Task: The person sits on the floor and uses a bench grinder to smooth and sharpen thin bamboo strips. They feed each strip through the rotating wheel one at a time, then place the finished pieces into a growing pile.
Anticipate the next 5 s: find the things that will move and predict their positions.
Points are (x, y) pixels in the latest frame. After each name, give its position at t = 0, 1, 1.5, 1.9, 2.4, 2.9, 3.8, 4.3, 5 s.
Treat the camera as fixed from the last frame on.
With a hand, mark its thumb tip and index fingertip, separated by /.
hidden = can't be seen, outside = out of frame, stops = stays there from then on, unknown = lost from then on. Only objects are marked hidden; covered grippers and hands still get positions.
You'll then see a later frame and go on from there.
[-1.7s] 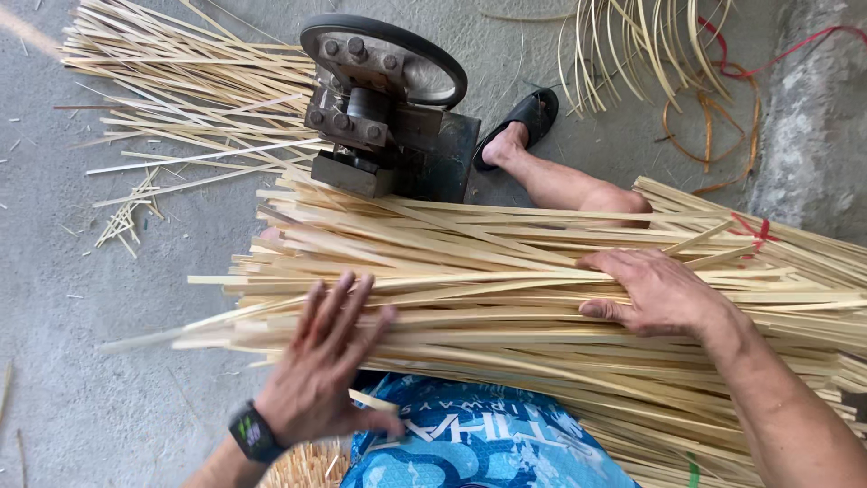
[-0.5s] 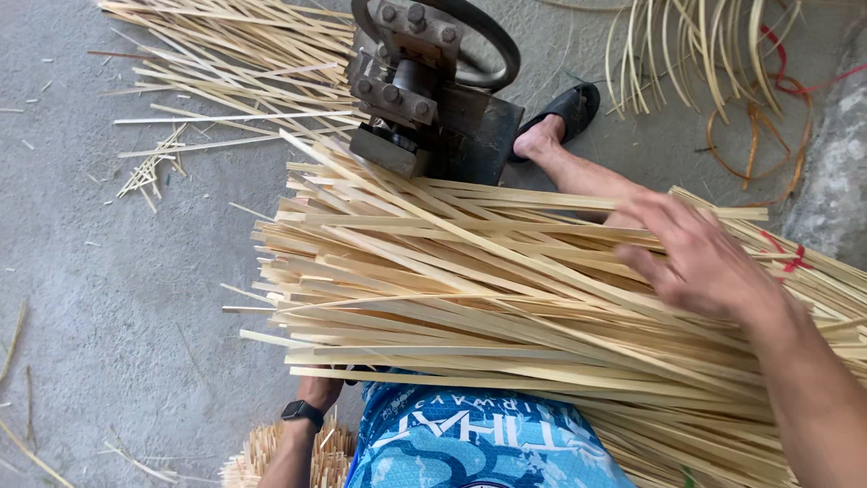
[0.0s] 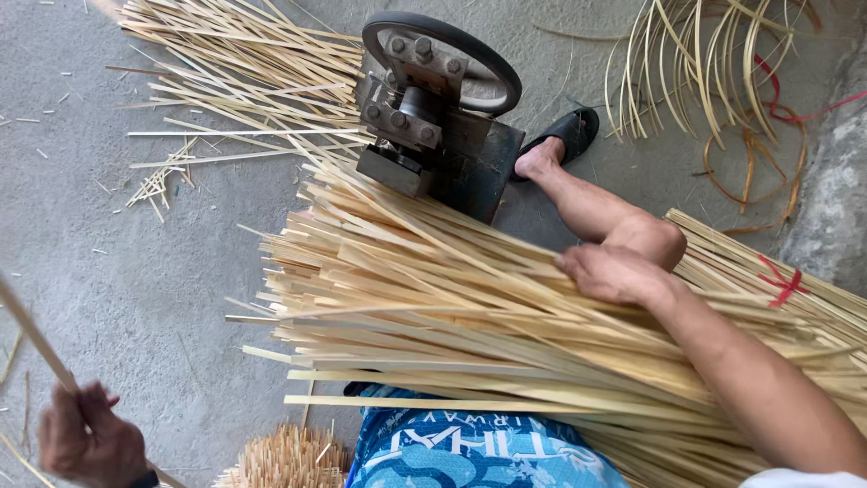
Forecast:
thin bamboo strip: (65, 380) (630, 204) (533, 173) (349, 95) hidden hidden hidden hidden hidden
thin bamboo strip: hidden hidden hidden hidden (651, 233) (724, 227) (481, 152) hidden hidden
thin bamboo strip: hidden hidden hidden hidden hidden hidden hidden (566, 240) (676, 211)
left hand: (96, 394)/(92, 378) (462, 147)/(457, 120) (307, 75)/(291, 69) (291, 81)/(289, 76) (298, 86)/(300, 85) (299, 92)/(299, 90) (302, 105)/(301, 102) (308, 98)/(307, 95) (311, 88)/(314, 85)
right hand: (563, 262)/(563, 268) (593, 200)/(594, 203) (546, 180)/(549, 182) (532, 240)/(547, 203) (642, 239)/(632, 229) (767, 238)/(766, 231) (548, 192)/(548, 199) (542, 230)/(538, 227) (653, 211)/(665, 206)

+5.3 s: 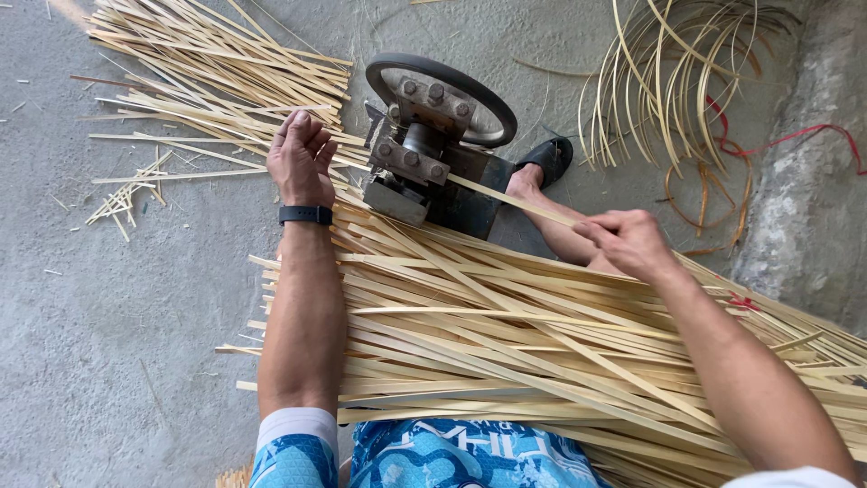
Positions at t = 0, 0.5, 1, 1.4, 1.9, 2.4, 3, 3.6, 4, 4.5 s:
thin bamboo strip: (555, 217) (368, 141) hidden hidden hidden hidden hidden hidden hidden hidden
thin bamboo strip: hidden hidden (667, 248) (660, 229) (530, 204) (360, 142) (294, 120) hidden hidden hidden
thin bamboo strip: hidden hidden hidden hidden hidden hidden hidden (640, 232) (679, 242) (490, 188)
left hand: (300, 116)/(301, 111) (302, 119)/(304, 116) (306, 121)/(306, 117) (308, 124)/(308, 119) (312, 125)/(310, 120) stops
right hand: (583, 231)/(582, 226) (547, 224)/(545, 224) (591, 247)/(593, 248) (589, 212)/(593, 211) (537, 206)/(538, 206) (521, 213)/(531, 229) (545, 233)/(557, 242) (623, 231)/(621, 230) (682, 241)/(689, 247) (566, 219)/(568, 235)

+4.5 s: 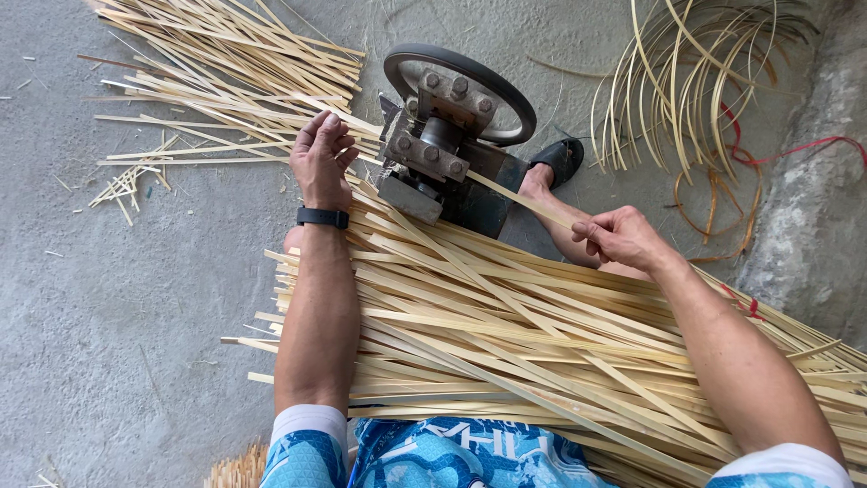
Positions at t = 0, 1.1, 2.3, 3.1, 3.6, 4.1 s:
thin bamboo strip: hidden (675, 252) (290, 140) (285, 115) (242, 94) (636, 189)
left hand: (332, 118)/(330, 112) (335, 113)/(332, 106) (487, 192)/(495, 169) (354, 114)/(358, 121) (199, 53)/(219, 34) (498, 175)/(500, 154)
right hand: (576, 227)/(576, 243) (688, 253)/(685, 250) (551, 258)/(551, 255) (591, 283)/(594, 280) (579, 248)/(577, 236) (551, 200)/(551, 182)

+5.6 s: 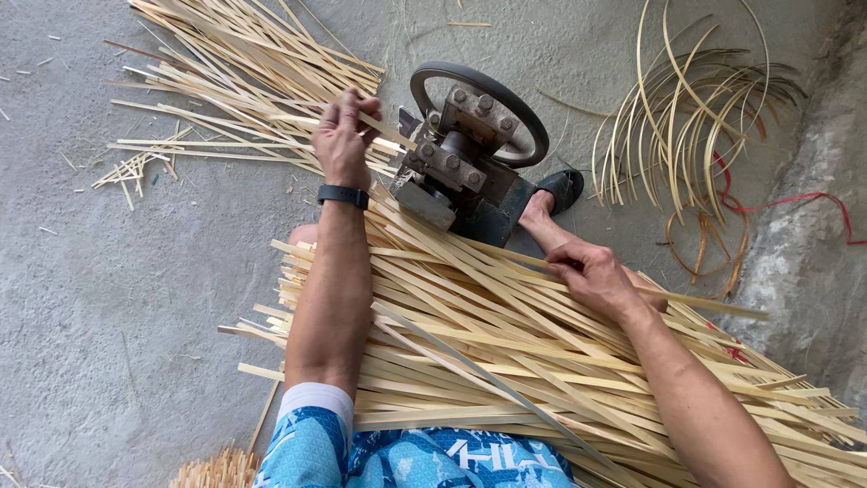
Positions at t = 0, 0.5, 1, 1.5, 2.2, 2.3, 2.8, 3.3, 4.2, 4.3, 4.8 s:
thin bamboo strip: (339, 104) (313, 71) (286, 67) (308, 77) (312, 76) (311, 74) (310, 73) (318, 81) stops
thin bamboo strip: (576, 271) (664, 263) (554, 227) (494, 197) hidden hidden hidden hidden hidden hidden hidden
thin bamboo strip: hidden hidden hidden hidden (684, 280) (662, 274) (500, 202) hidden hidden hidden hidden
thin bamboo strip: hidden hidden hidden hidden hidden hidden hidden (570, 279) (669, 285) (676, 284) (669, 283)
left hand: (347, 94)/(357, 93) (312, 97)/(330, 87) (322, 92)/(347, 95) (351, 98)/(356, 106) (354, 96)/(356, 104) (353, 96)/(355, 103) (356, 101)/(361, 103) (356, 99)/(361, 101) (339, 95)/(356, 98) (337, 95)/(354, 98) (351, 98)/(358, 103)
right hand: (551, 271)/(546, 264) (645, 271)/(640, 262) (550, 232)/(551, 230) (549, 236)/(548, 234) (611, 248)/(613, 241) (584, 244)/(586, 239) (544, 235)/(545, 231) (543, 279)/(538, 275) (657, 278)/(653, 272) (667, 277)/(666, 271) (617, 257)/(614, 253)

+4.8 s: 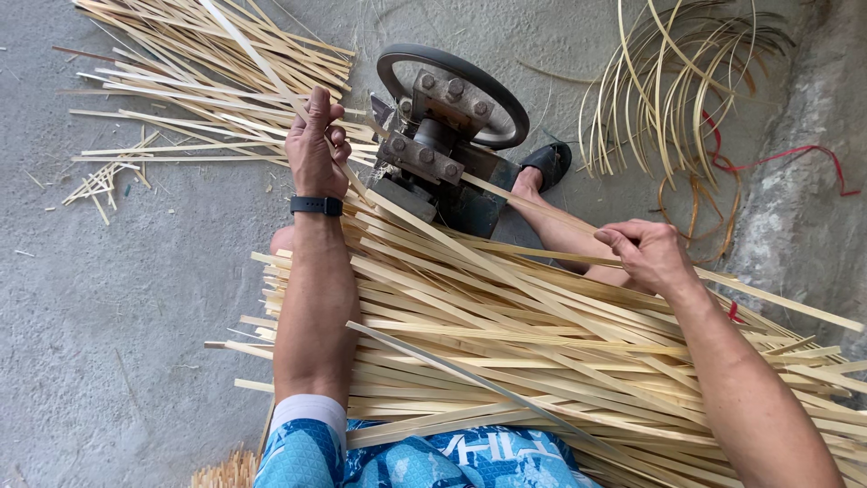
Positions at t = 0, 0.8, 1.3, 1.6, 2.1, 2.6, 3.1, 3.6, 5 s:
thin bamboo strip: (275, 79) (296, 76) (221, 91) (229, 77) (265, 81) (260, 65) (249, 66) (252, 80) (228, 81)
thin bamboo strip: hidden (563, 259) (660, 249) (660, 256) (495, 194) hidden hidden hidden hidden
thin bamboo strip: hidden hidden hidden hidden hidden (569, 258) (660, 251) (478, 189) hidden
left hand: (316, 94)/(325, 98) (323, 96)/(335, 90) (257, 107)/(285, 100) (269, 101)/(300, 106) (311, 97)/(322, 106) (309, 87)/(325, 96) (289, 91)/(326, 107) (322, 102)/(331, 103) (266, 99)/(296, 93)
right hand: (604, 236)/(601, 231) (543, 254)/(541, 250) (651, 250)/(654, 235) (633, 247)/(629, 245) (570, 233)/(566, 236) (557, 253)/(558, 252) (649, 244)/(648, 244) (552, 226)/(550, 232) (591, 235)/(590, 224)

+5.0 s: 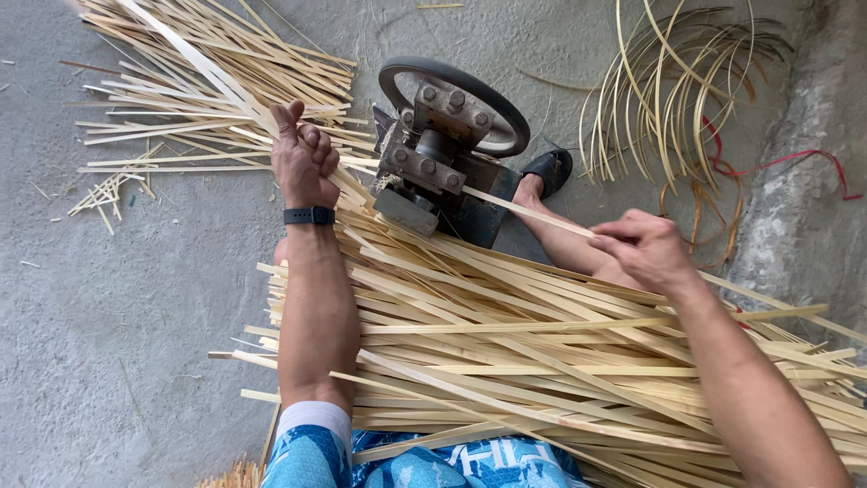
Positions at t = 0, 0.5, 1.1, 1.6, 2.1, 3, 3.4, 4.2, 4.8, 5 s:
thin bamboo strip: (237, 92) (253, 89) (261, 87) (261, 85) (260, 83) (264, 87) (267, 89) (260, 87) (270, 85) (267, 87)
thin bamboo strip: (650, 255) (520, 212) (479, 192) hidden hidden hidden hidden hidden hidden hidden
thin bamboo strip: hidden hidden hidden (550, 271) (640, 255) hidden hidden hidden hidden hidden
thin bamboo strip: hidden hidden hidden hidden hidden (558, 279) (611, 263) (509, 206) hidden hidden
thin bamboo strip: hidden hidden hidden hidden hidden hidden (611, 270) (643, 253) (637, 256) (653, 259)
left hand: (273, 109)/(303, 104) (313, 107)/(320, 112) (315, 105)/(318, 110) (317, 100)/(319, 106) (315, 103)/(316, 108) (318, 103)/(322, 105) (319, 106)/(319, 111) (319, 107)/(324, 108) stops
right hand: (594, 242)/(593, 232) (531, 223)/(531, 212) (542, 222)/(541, 221) (525, 268)/(523, 265) (576, 232)/(572, 230) (535, 285)/(537, 281) (602, 265)/(602, 267) (556, 234)/(554, 226) (601, 233)/(588, 245) (577, 229)/(582, 235)

